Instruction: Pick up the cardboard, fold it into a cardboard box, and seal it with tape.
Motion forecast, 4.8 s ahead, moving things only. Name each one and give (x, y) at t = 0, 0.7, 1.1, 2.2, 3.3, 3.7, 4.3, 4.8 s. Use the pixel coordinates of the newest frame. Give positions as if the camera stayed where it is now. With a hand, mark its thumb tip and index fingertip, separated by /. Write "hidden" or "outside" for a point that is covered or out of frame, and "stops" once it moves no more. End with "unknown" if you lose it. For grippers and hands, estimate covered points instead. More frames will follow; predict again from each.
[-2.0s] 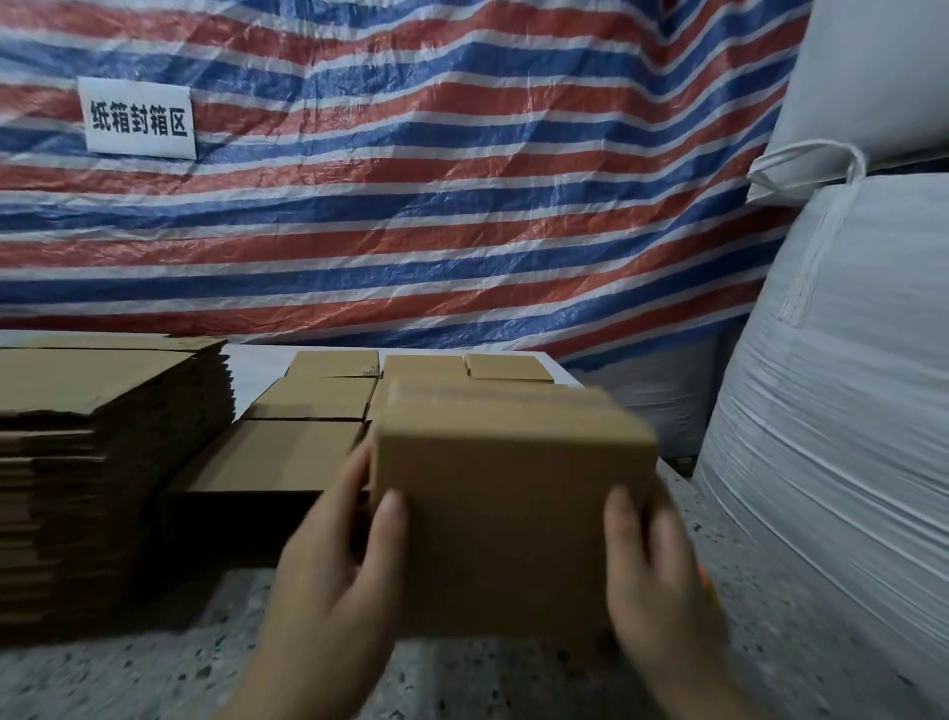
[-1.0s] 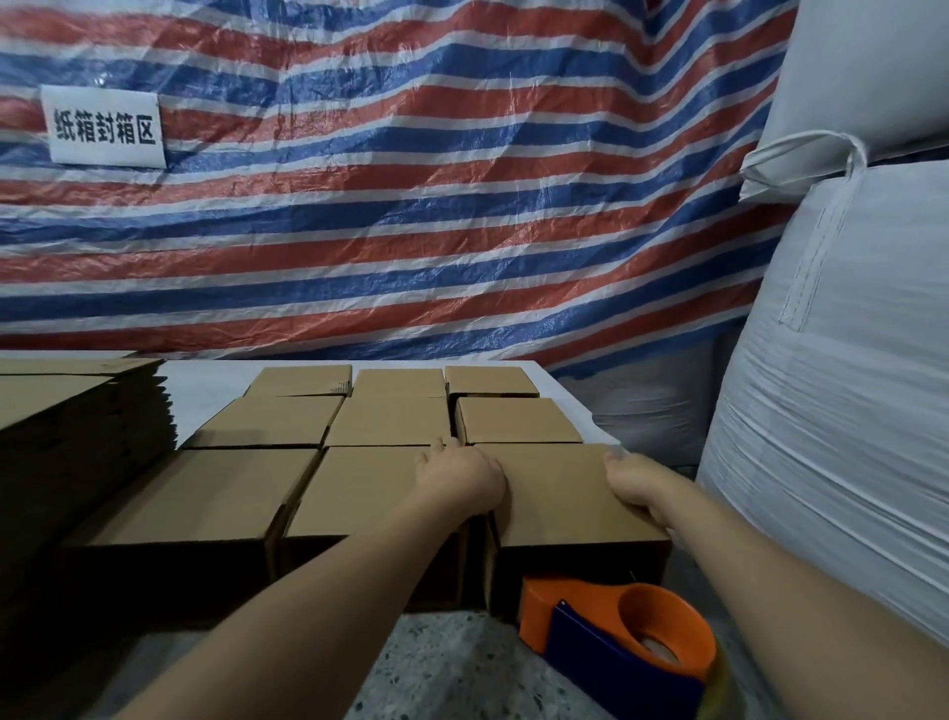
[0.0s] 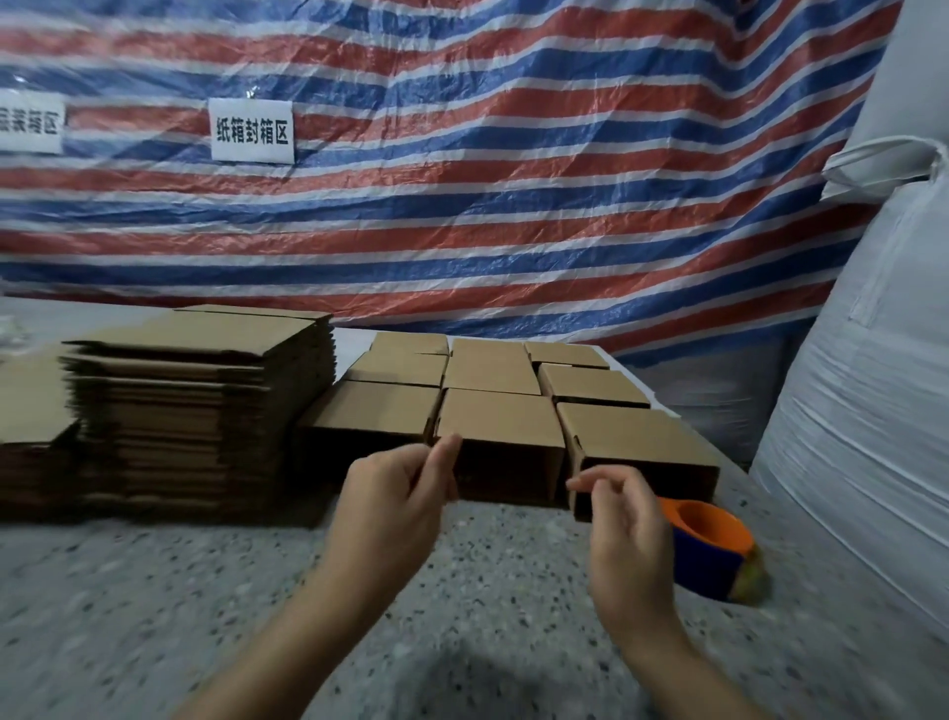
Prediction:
small brown cardboard box: (208, 330) (195, 339) (203, 340) (521, 360) (508, 528) (509, 525) (522, 534) (527, 540)
left hand: (452, 433)/(456, 498) (293, 363)/(270, 350) (277, 353)/(282, 355) (447, 219)/(465, 233) (441, 381)/(415, 400) (442, 379)/(418, 396) (439, 402)/(460, 367) (449, 382)/(487, 401)
right hand: (597, 477)/(572, 483) (472, 359)/(460, 364) (464, 346)/(453, 357) (680, 221)/(650, 266) (655, 389)/(599, 412) (626, 404)/(595, 425) (635, 406)/(610, 385) (651, 416)/(598, 425)

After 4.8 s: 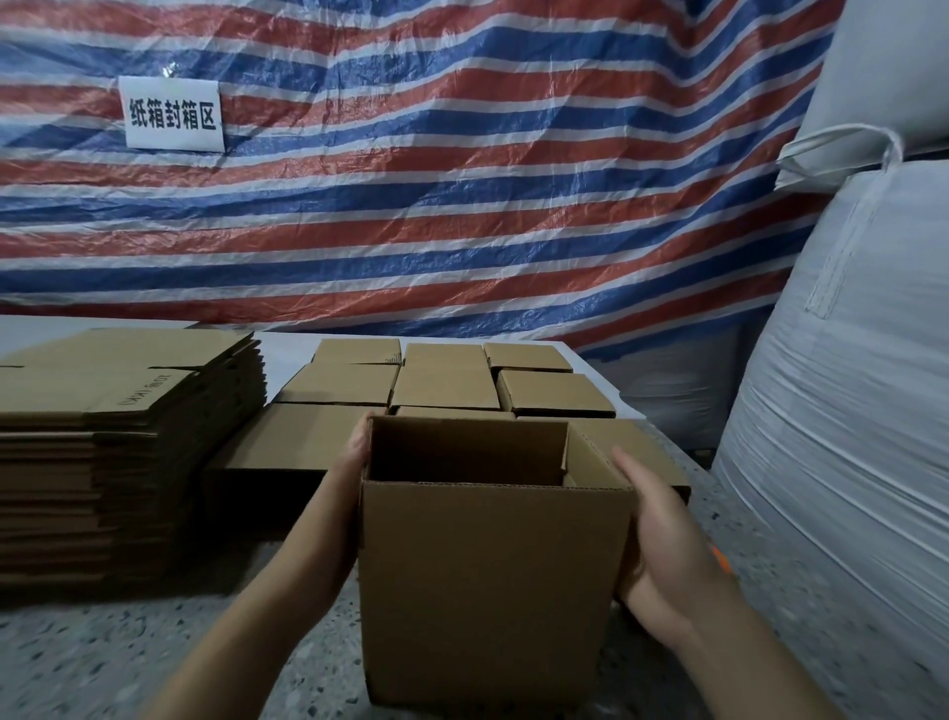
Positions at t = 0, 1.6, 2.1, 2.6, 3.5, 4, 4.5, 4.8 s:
small brown cardboard box: (492, 561) (476, 563) (475, 563) (473, 566) (470, 571) (472, 587) stops
orange and blue tape dispenser: (722, 564) (722, 564) (722, 564) (722, 564) (722, 564) (722, 564) (722, 564) (647, 570)
left hand: (372, 425)/(424, 441) (380, 482)/(392, 502) (315, 478)/(393, 510) (376, 503)/(401, 505) (395, 500)/(360, 397) (394, 494)/(414, 485) (521, 517)/(533, 461) (521, 516)/(533, 461)
right hand: (619, 447)/(559, 460) (601, 475)/(542, 516) (548, 503)/(561, 474) (549, 495)/(549, 493) (535, 504)/(533, 438) (553, 503)/(550, 514) (561, 487)/(541, 498) (599, 537)/(647, 546)

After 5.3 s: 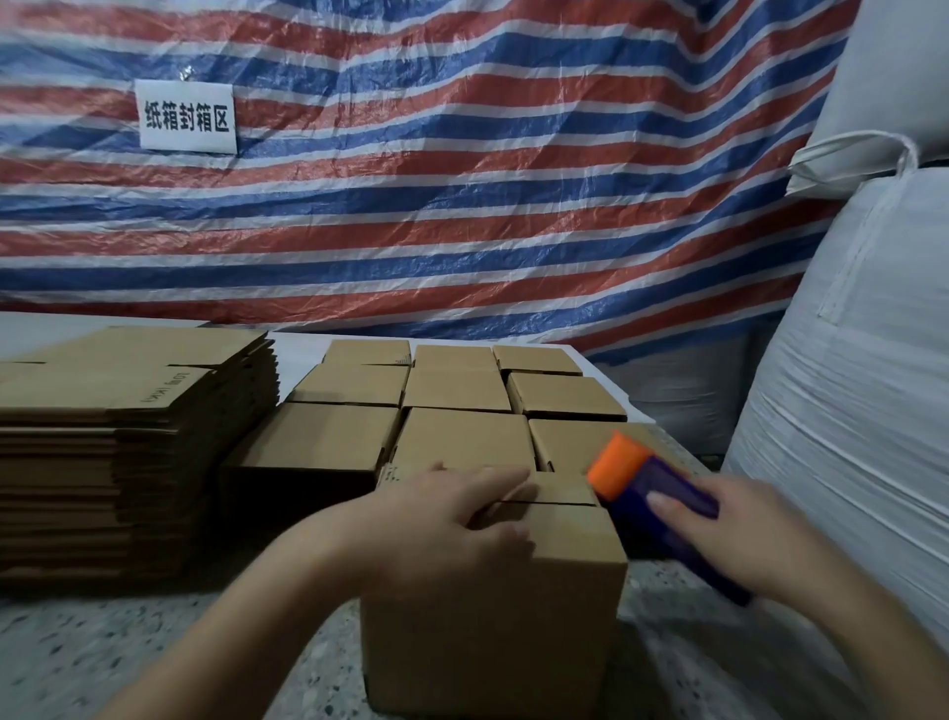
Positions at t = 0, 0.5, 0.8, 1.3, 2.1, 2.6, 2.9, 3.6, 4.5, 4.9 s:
orange and blue tape dispenser: (667, 512) (559, 401) (536, 412) (540, 421) (545, 446) (534, 445) (533, 447) (537, 449) (648, 469) (667, 475)
left hand: (533, 520)/(543, 460) (405, 371)/(472, 426) (420, 380)/(466, 425) (419, 418)/(436, 431) (356, 455)/(367, 482) (355, 486)/(375, 512) (374, 496)/(392, 533) (426, 513)/(400, 439) (498, 533)/(452, 436) (542, 571)/(506, 455)
right hand: (642, 494)/(671, 525) (532, 328)/(532, 380) (507, 352)/(511, 391) (511, 356)/(537, 402) (483, 402)/(534, 425) (467, 410)/(525, 428) (465, 411)/(522, 428) (464, 411)/(518, 426) (569, 438)/(621, 442) (587, 441)/(641, 457)

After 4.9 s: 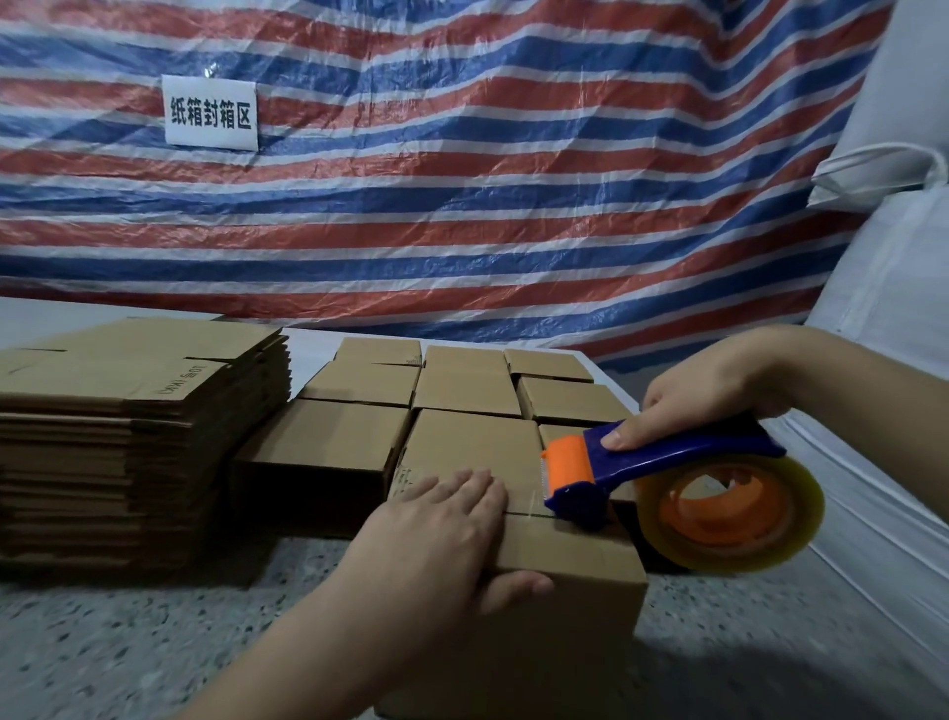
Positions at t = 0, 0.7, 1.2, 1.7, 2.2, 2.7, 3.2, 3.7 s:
orange and blue tape dispenser: (687, 490) (760, 512) (798, 522) (680, 576) (748, 629) stops
left hand: (553, 582)/(517, 461) (664, 604)/(618, 468) (655, 594)/(636, 474) (655, 597)/(636, 490) (658, 597)/(641, 487) (656, 595)/(634, 477) (640, 565)/(622, 462) (483, 470)/(450, 378)
right hand: (602, 450)/(655, 469) (667, 472)/(716, 499) (692, 503)/(764, 502) (640, 573)/(698, 580) (696, 468)/(672, 548) (606, 517)/(574, 533) unknown

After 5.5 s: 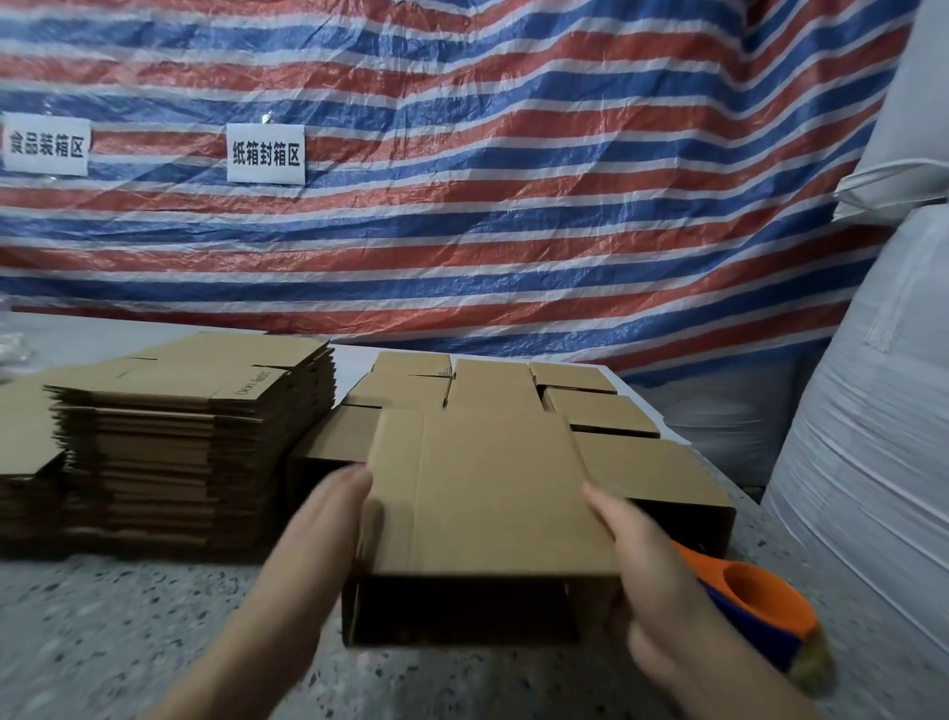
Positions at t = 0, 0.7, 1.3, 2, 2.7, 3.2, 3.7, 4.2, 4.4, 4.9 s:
small brown cardboard box: (477, 527) (429, 304) (418, 343) stops
small brown cardboard box: (196, 367) (196, 367) (196, 367) (196, 367) (196, 367) (205, 375) (211, 378) (421, 307) (470, 334) (502, 437)
left hand: (381, 476)/(386, 476) (399, 281)/(396, 291) (385, 318)/(376, 327) (411, 277)/(413, 317) (326, 365)/(337, 365) (296, 401)/(257, 382) (306, 390)/(294, 392) (360, 169)/(366, 189) (389, 184)/(396, 210) (416, 303)/(421, 329)
right hand: (571, 483)/(533, 481) (466, 285)/(451, 293) (444, 332)/(441, 344) (492, 295)/(476, 316) (507, 375)/(489, 400) (447, 383)/(434, 401) (447, 387)/(434, 408) (566, 247)/(528, 264) (613, 214)/(575, 257) (644, 313)/(604, 355)

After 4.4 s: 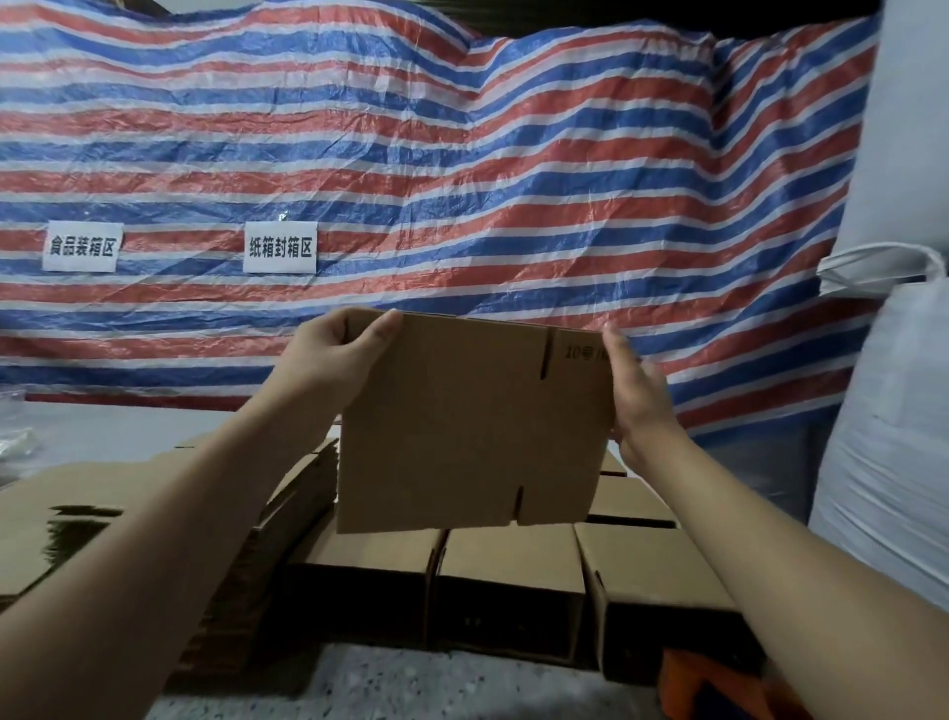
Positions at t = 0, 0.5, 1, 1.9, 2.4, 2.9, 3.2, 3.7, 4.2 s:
small brown cardboard box: (474, 423) (511, 532) (504, 644) (501, 657) (524, 656) (530, 660) stops
left hand: (395, 303)/(401, 323) (421, 411)/(425, 433) (422, 535)/(413, 552) (441, 524)/(457, 536) (443, 520)/(473, 533) (424, 526)/(482, 562) (414, 531)/(478, 582) (459, 582)/(462, 573) (426, 541)/(473, 587)
right hand: (607, 318)/(574, 355) (646, 412)/(610, 452) (626, 523)/(605, 577) (617, 522)/(604, 550) (624, 517)/(569, 558) (645, 539)/(604, 553) (652, 548)/(606, 561) (653, 553)/(595, 570) (604, 552)/(578, 572)

